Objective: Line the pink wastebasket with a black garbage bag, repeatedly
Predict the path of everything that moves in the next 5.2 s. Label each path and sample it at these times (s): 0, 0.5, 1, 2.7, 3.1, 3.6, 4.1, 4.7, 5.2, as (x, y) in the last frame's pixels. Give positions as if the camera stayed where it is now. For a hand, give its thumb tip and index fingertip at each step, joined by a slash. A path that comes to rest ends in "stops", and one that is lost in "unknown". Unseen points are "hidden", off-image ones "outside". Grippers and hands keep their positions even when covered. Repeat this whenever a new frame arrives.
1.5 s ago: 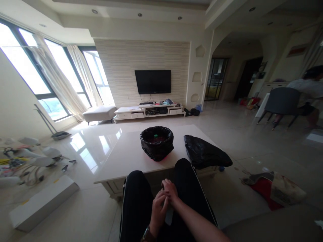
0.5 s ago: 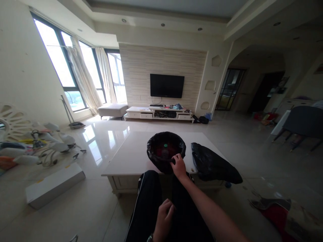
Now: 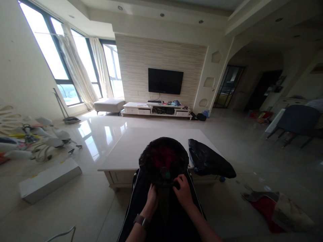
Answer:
pink plastic wastebasket: (164, 163) (164, 165) (166, 170) (166, 165) stops
black garbage bag with red drawstring: (164, 161) (164, 164) (166, 169) (165, 169) (166, 170) (168, 173) (170, 179) (171, 181) (172, 185)
left hand: (159, 181)/(159, 180) (161, 190)/(159, 188) (161, 204)/(163, 199) (141, 187)/(140, 187) (137, 181)/(138, 178) (141, 179)/(138, 176) (141, 188)/(139, 189) (138, 186)/(137, 185) (129, 192)/(129, 189)
right hand: (175, 185)/(173, 183) (179, 189)/(184, 179) (177, 192)/(174, 191) (194, 179)/(193, 175) (192, 180)/(193, 174) (199, 181)/(198, 174) (205, 187)/(206, 179) (208, 184)/(209, 178) (204, 184)/(197, 184)

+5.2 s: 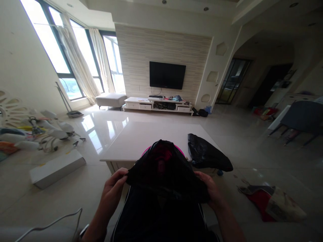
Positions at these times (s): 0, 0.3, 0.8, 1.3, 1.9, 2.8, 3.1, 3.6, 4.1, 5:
black garbage bag with red drawstring: (166, 172) (164, 177) (166, 179) (168, 178) (178, 180) (170, 189) (171, 184) (171, 190) (172, 186) (175, 178)
left hand: (126, 176)/(126, 175) (134, 177)/(135, 173) (142, 179)/(140, 173) (116, 172)/(113, 174) (168, 203)/(173, 193) (146, 175)/(144, 176) (140, 173)/(137, 173) (141, 173)/(136, 173) (140, 175)/(135, 173) (145, 177)/(141, 174)
right hand: (198, 172)/(191, 173) (193, 185)/(191, 181) (199, 177)/(200, 179) (223, 176)/(230, 182) (225, 181)/(228, 182) (186, 185)/(184, 182) (199, 184)/(206, 184) (208, 177)/(212, 175) (204, 180)/(204, 176) (215, 189)/(220, 171)

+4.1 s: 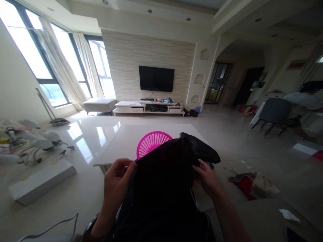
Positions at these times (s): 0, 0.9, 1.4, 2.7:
black garbage bag with red drawstring: (164, 172) (165, 164) (167, 161) (161, 138)
left hand: (136, 164)/(132, 164) (141, 165)/(137, 164) (139, 164)/(138, 162) (144, 114)/(142, 112)
right hand: (191, 165)/(192, 164) (197, 168)/(202, 156) (223, 161)/(231, 152) (187, 106)/(191, 100)

